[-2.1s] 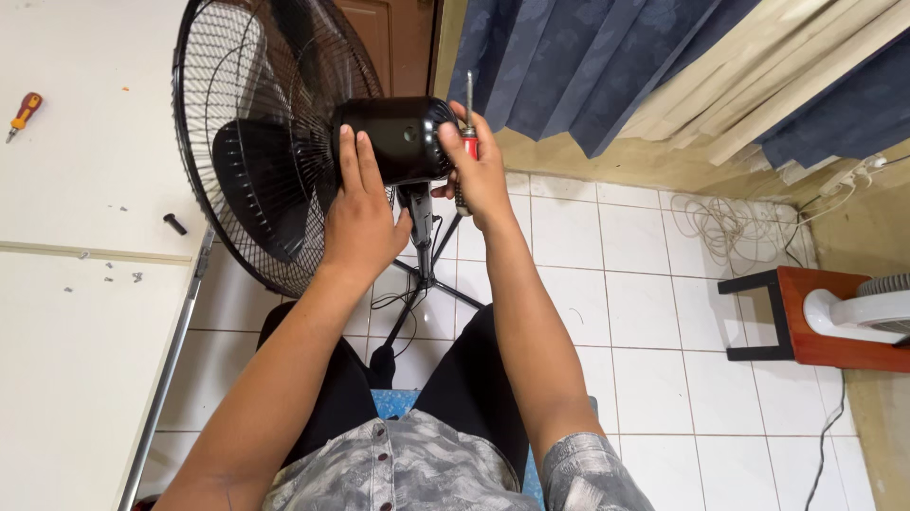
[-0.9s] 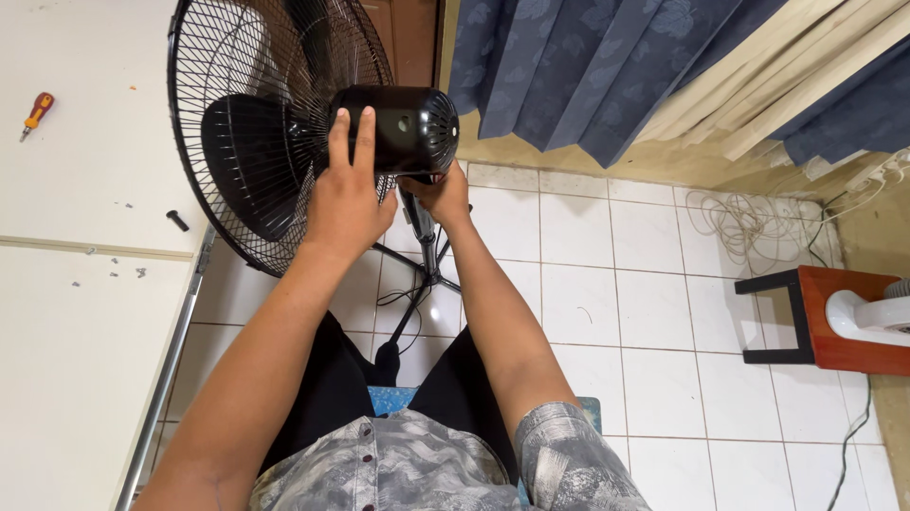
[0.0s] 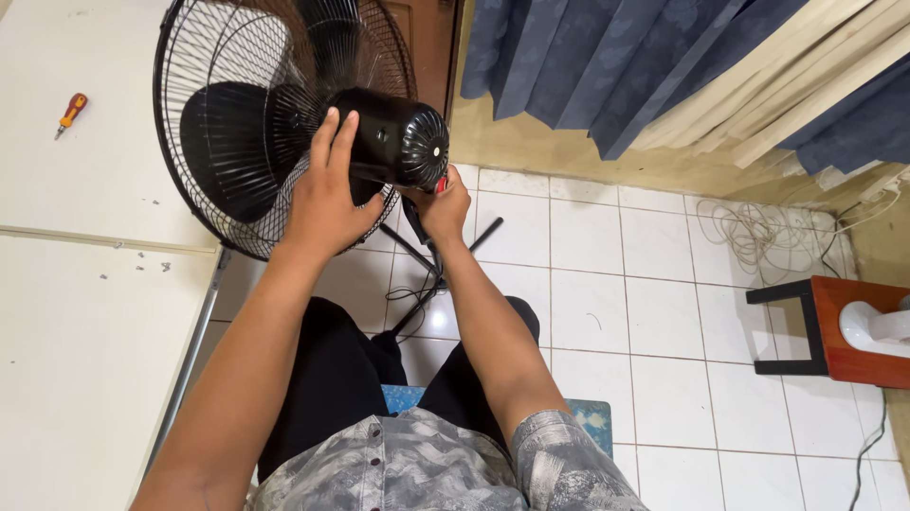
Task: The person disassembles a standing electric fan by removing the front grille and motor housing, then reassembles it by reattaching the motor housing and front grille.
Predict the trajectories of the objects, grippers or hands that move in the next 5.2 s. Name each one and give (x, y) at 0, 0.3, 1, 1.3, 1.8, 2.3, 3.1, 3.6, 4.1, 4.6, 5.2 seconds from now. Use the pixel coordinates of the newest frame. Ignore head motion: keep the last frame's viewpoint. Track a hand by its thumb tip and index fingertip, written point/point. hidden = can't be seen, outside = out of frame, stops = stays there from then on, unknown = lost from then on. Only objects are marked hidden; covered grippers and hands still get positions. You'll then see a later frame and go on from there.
black standing fan: (316, 131) (334, 124) (365, 118) (359, 122) (367, 132) stops
red, white and black screwdriver: (442, 182) (448, 192) (448, 213) (461, 220) (450, 274) (276, 289) (139, 279) (137, 287) stops
small black knob pin: (177, 230) (177, 230) (177, 230) (177, 230) (177, 230) (177, 230) (177, 230) (188, 248) (207, 255) (367, 204) (426, 141)
left hand: (379, 200)/(349, 113) (379, 200)/(363, 107) (372, 200)/(382, 117) (369, 201)/(375, 123) (352, 232)/(342, 174) (220, 311)/(207, 284) (159, 353)/(144, 334) (176, 326)/(150, 305) (177, 317)/(152, 304) (269, 230)/(263, 210) (420, 208)/(379, 152)
right hand: (397, 183)/(421, 169) (405, 188)/(436, 176) (414, 204)/(444, 193) (431, 215)/(456, 197) (431, 260)/(441, 248) (301, 291)/(301, 264) (179, 295)/(180, 274) (197, 251)/(192, 238) (217, 267)/(213, 249) (371, 218)/(377, 198) (424, 150)/(422, 127)

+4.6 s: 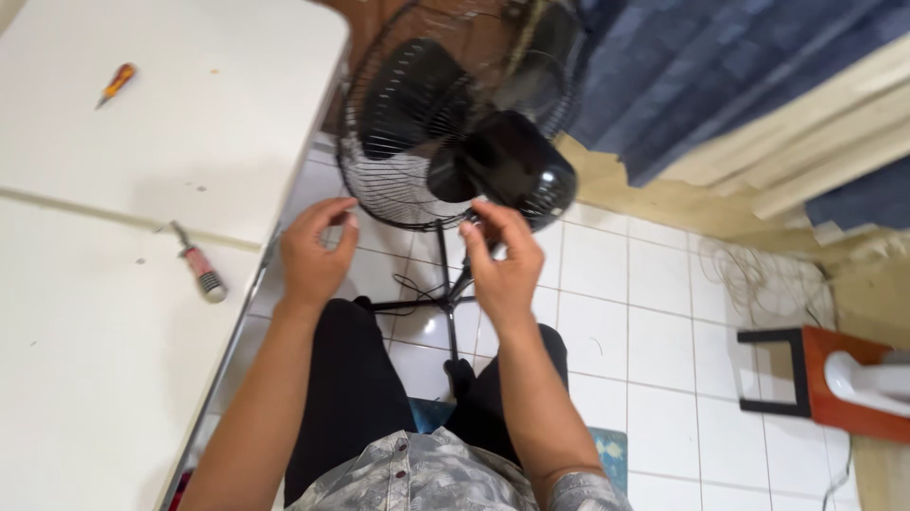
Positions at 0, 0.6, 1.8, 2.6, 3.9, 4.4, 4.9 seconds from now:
black standing fan: (476, 142) (476, 142) (488, 126) (465, 141) (458, 163) (449, 166) (444, 171)
small black knob pin: (473, 214) (548, 165) hidden hidden hidden hidden hidden
left hand: (352, 221)/(350, 201) (502, 221)/(468, 162) (483, 188)/(476, 140) (392, 127)/(373, 56) (388, 201)/(365, 84) (370, 194)/(360, 74) (372, 186)/(357, 71)
right hand: (464, 226)/(474, 207) (528, 170)/(535, 149) (497, 200)/(567, 152) (517, 204)/(556, 144) (518, 194)/(558, 144) (512, 187)/(552, 149) (501, 196)/(537, 149)

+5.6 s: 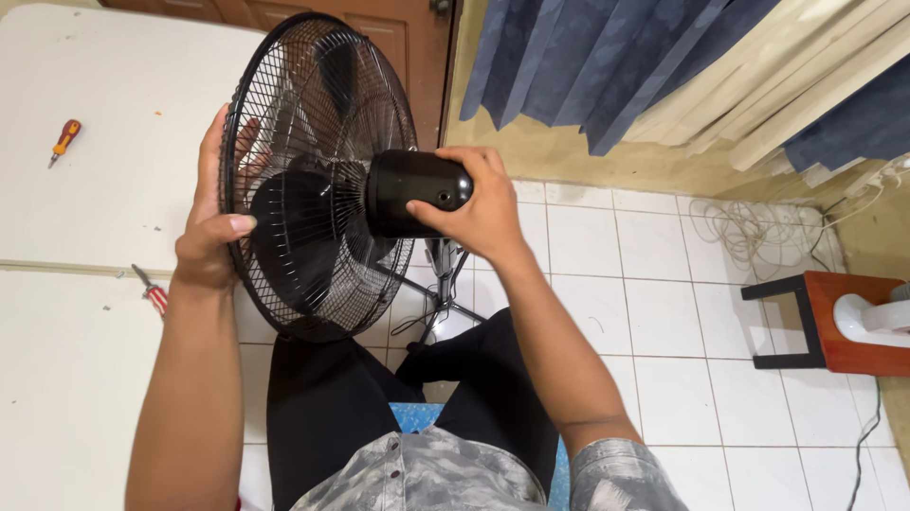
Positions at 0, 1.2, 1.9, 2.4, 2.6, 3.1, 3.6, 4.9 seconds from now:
black standing fan: (358, 192) (365, 203) (368, 199) (365, 201) (365, 200) (362, 201) (371, 186) (377, 174)
left hand: (254, 226)/(232, 109) (261, 247)/(236, 123) (264, 260)/(242, 136) (259, 249)/(246, 126) (259, 246)/(247, 126) (256, 233)/(249, 109) (263, 218)/(262, 100) (276, 197)/(271, 83)
right hand: (414, 208)/(442, 155) (449, 262)/(402, 162) (446, 264)/(417, 160) (441, 261)/(407, 155) (441, 259)/(410, 157) (438, 255)/(400, 158) (437, 225)/(436, 156) (415, 219)/(470, 154)

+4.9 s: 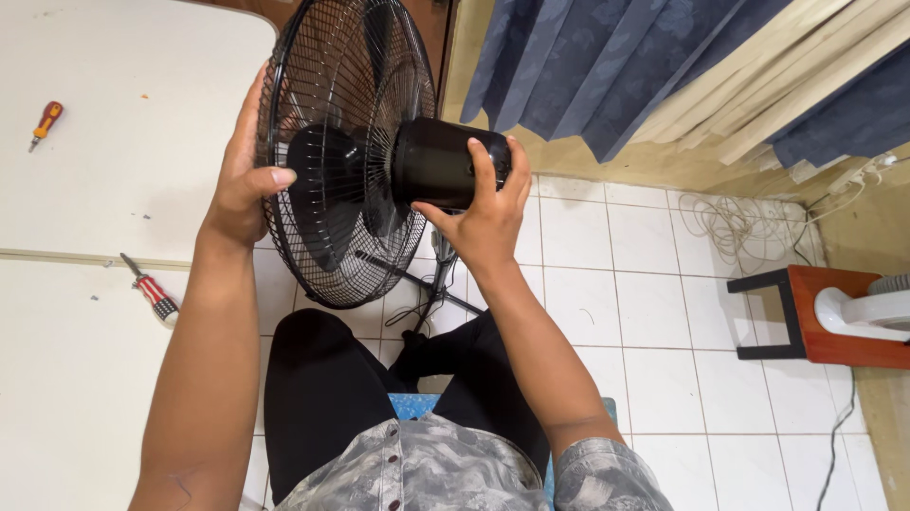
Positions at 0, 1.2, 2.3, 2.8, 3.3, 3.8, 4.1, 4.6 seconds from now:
left hand: (283, 181)/(276, 68) (286, 192)/(276, 83) (284, 186)/(268, 81) stops
right hand: (418, 207)/(473, 141) (428, 194)/(452, 112) (473, 139)/(451, 112) (442, 152)/(429, 136) (422, 152)/(420, 119) (417, 221)/(417, 114) (429, 218)/(421, 115) (428, 216)/(422, 111)

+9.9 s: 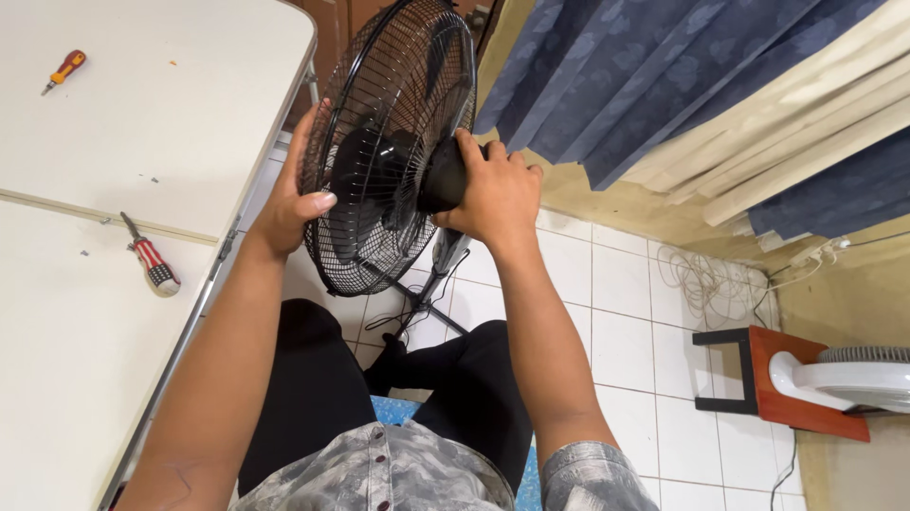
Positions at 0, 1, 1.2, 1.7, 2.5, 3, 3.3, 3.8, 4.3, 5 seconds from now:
black standing fan: (412, 170) (414, 164) (413, 163) (415, 156) (415, 159) (412, 157) (410, 159) (393, 157) (384, 172) (394, 163)
left hand: (328, 202)/(326, 103) (321, 194)/(320, 95) (316, 189)/(316, 96) (310, 184)/(322, 95) (309, 175)/(325, 88) (302, 176)/(318, 92) (307, 179)/(315, 99) (296, 179)/(299, 102) (275, 180)/(286, 109) (295, 155)/(297, 94)
right hand: (441, 223)/(462, 129) (478, 159)/(494, 157) (499, 154)/(489, 155) (455, 212)/(503, 157) (461, 212)/(507, 159) (453, 225)/(528, 186) (449, 240)/(506, 192) (443, 217)/(453, 206) (435, 244)/(440, 223) (434, 242)/(444, 225)

